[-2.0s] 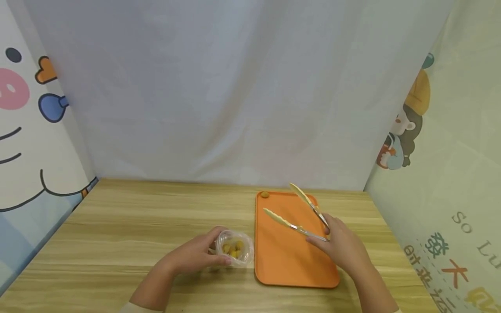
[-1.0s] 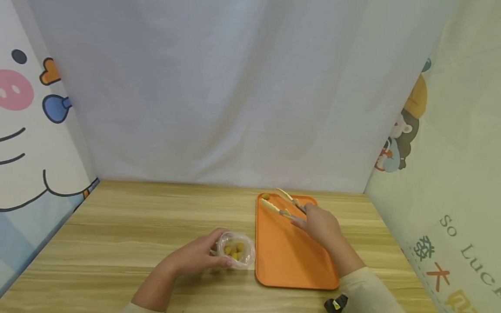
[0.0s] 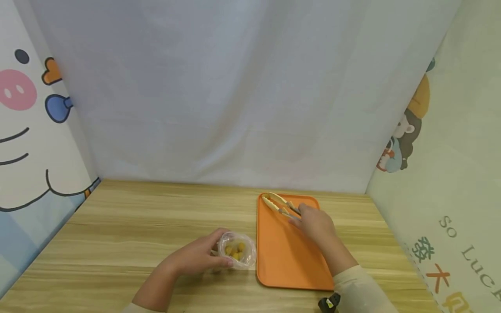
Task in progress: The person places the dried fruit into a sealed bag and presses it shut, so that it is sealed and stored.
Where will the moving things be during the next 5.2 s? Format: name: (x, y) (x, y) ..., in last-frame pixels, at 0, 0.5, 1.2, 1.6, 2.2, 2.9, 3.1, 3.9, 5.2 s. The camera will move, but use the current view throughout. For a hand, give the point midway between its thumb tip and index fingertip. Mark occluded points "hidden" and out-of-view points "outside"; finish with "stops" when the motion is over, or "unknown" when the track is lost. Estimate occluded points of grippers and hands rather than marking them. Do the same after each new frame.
metal tongs with yellow tips: (287, 210) (290, 208) (305, 219) (312, 233) (316, 249) (307, 261) (305, 263) (297, 260) (320, 244)
piece of yellow dried fruit: (267, 197) (268, 194) (272, 196) (274, 206) (269, 219) (257, 241) (251, 249) hidden hidden
right hand: (289, 217) (293, 216) (305, 227) (312, 240) (313, 252) (311, 264) (306, 265) (301, 258) (318, 246)

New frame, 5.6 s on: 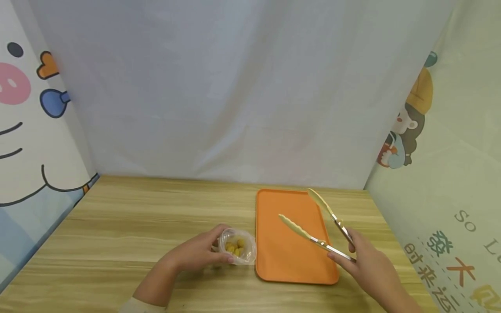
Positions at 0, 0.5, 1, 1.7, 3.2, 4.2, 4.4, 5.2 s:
metal tongs with yellow tips: (331, 234) (351, 234) (361, 238) (361, 244) (357, 251) stops
right hand: (327, 242) (345, 243) (357, 243) (359, 247) (351, 264) (310, 212) (296, 215) (260, 237)

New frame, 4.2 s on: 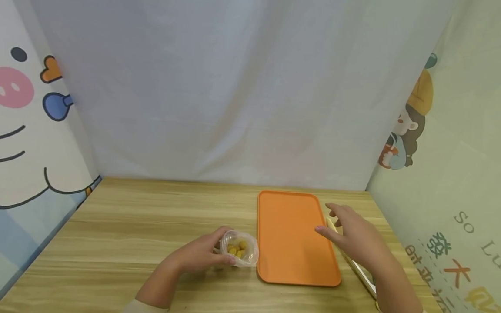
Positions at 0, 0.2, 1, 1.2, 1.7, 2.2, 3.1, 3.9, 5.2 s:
clear zip bag with dried fruit: (239, 249) (239, 249) (239, 249) (239, 249) (240, 252) (239, 253) (238, 259) (244, 254) (265, 256)
left hand: (235, 241) (235, 240) (235, 240) (236, 240) (236, 243) (235, 245) (235, 250) (232, 245) (233, 272)
right hand: (312, 213) (298, 216) (263, 239) (261, 240) (253, 245) (249, 248) (251, 252) (261, 239) (290, 233)

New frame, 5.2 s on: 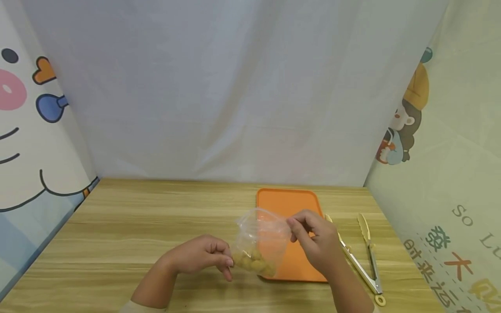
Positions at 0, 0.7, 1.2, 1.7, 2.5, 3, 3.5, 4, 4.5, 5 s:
clear zip bag with dried fruit: (260, 244) (263, 243) (265, 243) (265, 243) (271, 249) (277, 246) (275, 253) (265, 256) (246, 251) (233, 248)
left hand: (229, 259) (228, 259) (228, 258) (228, 258) (232, 266) (240, 255) (240, 230) (237, 234) (224, 228) (208, 219)
right hand: (284, 221) (290, 219) (293, 217) (295, 215) (303, 220) (303, 223) (295, 229) (286, 233) (279, 234) (255, 255)

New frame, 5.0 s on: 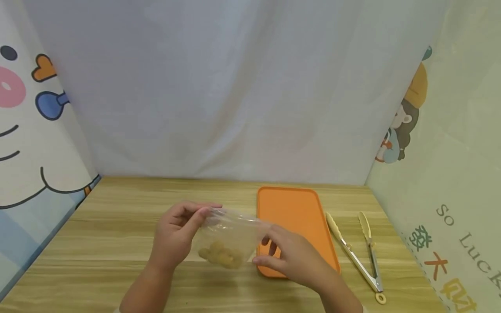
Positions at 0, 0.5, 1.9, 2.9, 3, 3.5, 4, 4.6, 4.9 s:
clear zip bag with dried fruit: (232, 239) (216, 250) (217, 246) (215, 259) (217, 260) (227, 263) (236, 271) (244, 275) (244, 275)
left hand: (208, 210) (179, 210) (174, 212) (198, 223) (203, 226) (209, 231) (208, 245) (214, 249) (215, 251)
right hand: (253, 247) (235, 281) (241, 277) (245, 263) (249, 251) (261, 246) (263, 248) (271, 245) (270, 245)

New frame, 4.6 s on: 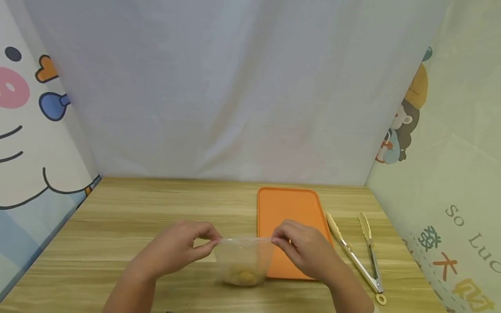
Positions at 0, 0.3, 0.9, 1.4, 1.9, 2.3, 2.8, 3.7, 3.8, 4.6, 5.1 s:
left hand: (218, 238) (219, 240) (225, 239) (225, 240) (224, 241) (228, 241) (230, 244) (234, 244) (234, 244) (235, 245) (238, 247)
right hand: (269, 237) (269, 236) (265, 241) (267, 241) (266, 241) (263, 242) (263, 243) (259, 246) stops

